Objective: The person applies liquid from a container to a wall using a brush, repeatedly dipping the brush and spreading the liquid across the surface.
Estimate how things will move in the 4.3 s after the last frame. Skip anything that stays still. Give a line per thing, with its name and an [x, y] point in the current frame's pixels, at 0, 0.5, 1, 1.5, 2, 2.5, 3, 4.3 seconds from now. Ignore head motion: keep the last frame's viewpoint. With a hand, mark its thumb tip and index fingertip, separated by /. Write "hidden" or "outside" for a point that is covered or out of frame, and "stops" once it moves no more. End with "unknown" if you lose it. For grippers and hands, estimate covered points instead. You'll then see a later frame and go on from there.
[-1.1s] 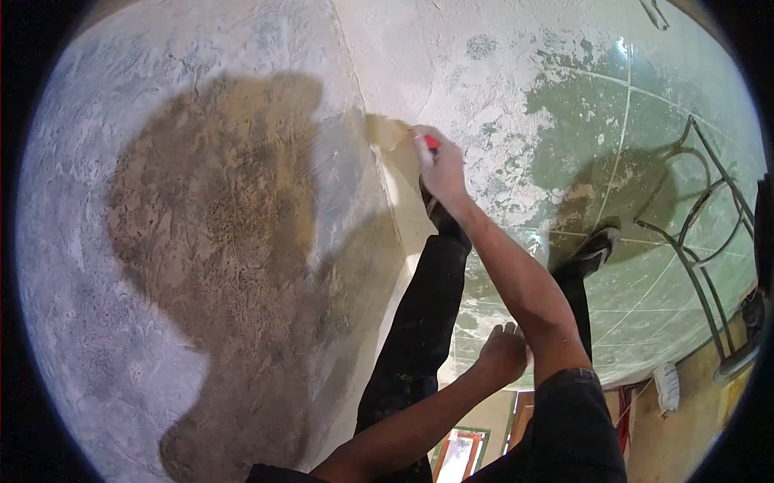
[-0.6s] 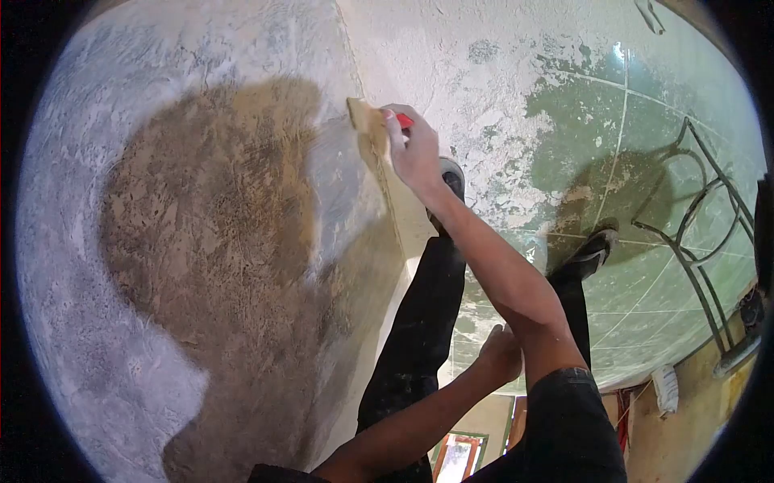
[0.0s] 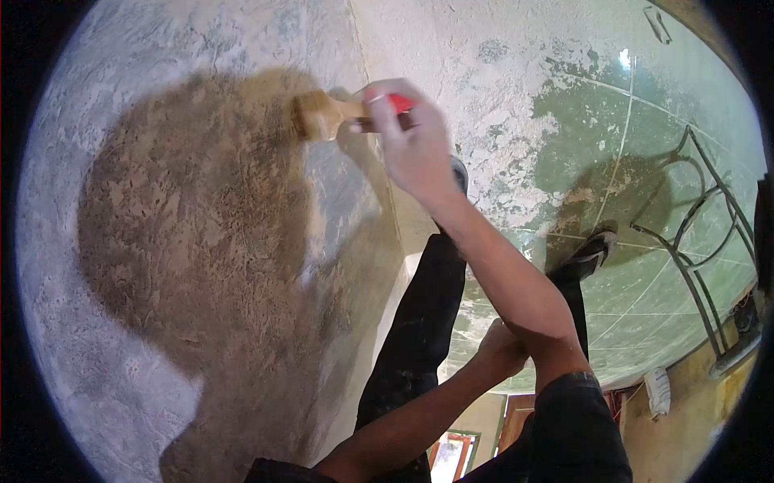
wooden paintbrush with red handle tip: [341, 112] [368, 119] [381, 108] [397, 100] [363, 107] [287, 152] [341, 114] [412, 168]
left hand: [529, 340]/[536, 332] [525, 348]/[530, 338] [534, 344]/[540, 338] [539, 346]/[539, 340] [532, 345]/[536, 339] [536, 348]/[543, 337] [535, 341]/[542, 331] [516, 359]/[517, 353]
right hand: [377, 97]/[368, 97] [419, 98]/[401, 102] [416, 95]/[403, 96] [432, 90]/[419, 93] [413, 87]/[395, 92] [361, 114]/[340, 122] [374, 110]/[366, 112] [427, 170]/[421, 166]

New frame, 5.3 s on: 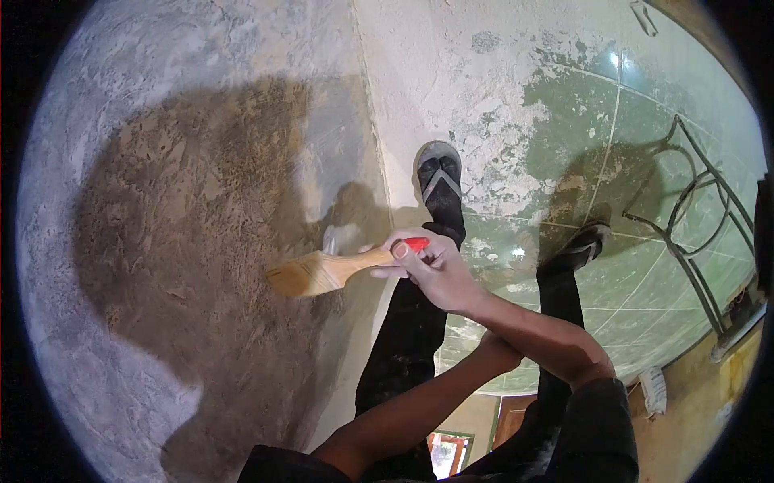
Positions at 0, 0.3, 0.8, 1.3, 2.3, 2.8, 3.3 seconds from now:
wooden paintbrush with red handle tip: [339, 267] [409, 166] [337, 187] [344, 129] [401, 104] [359, 87] [375, 161]
left hand: [518, 347]/[526, 333] [516, 345]/[516, 339] [523, 339]/[532, 330] [527, 339]/[533, 330] [534, 337]/[535, 325] [534, 330]/[545, 322] [531, 330]/[537, 322]
right hand: [397, 239]/[376, 244] [424, 166]/[419, 165] [394, 161]/[377, 168] [394, 112]/[381, 116] [428, 98]/[422, 99] [405, 69]/[393, 75] [423, 145]/[406, 147]

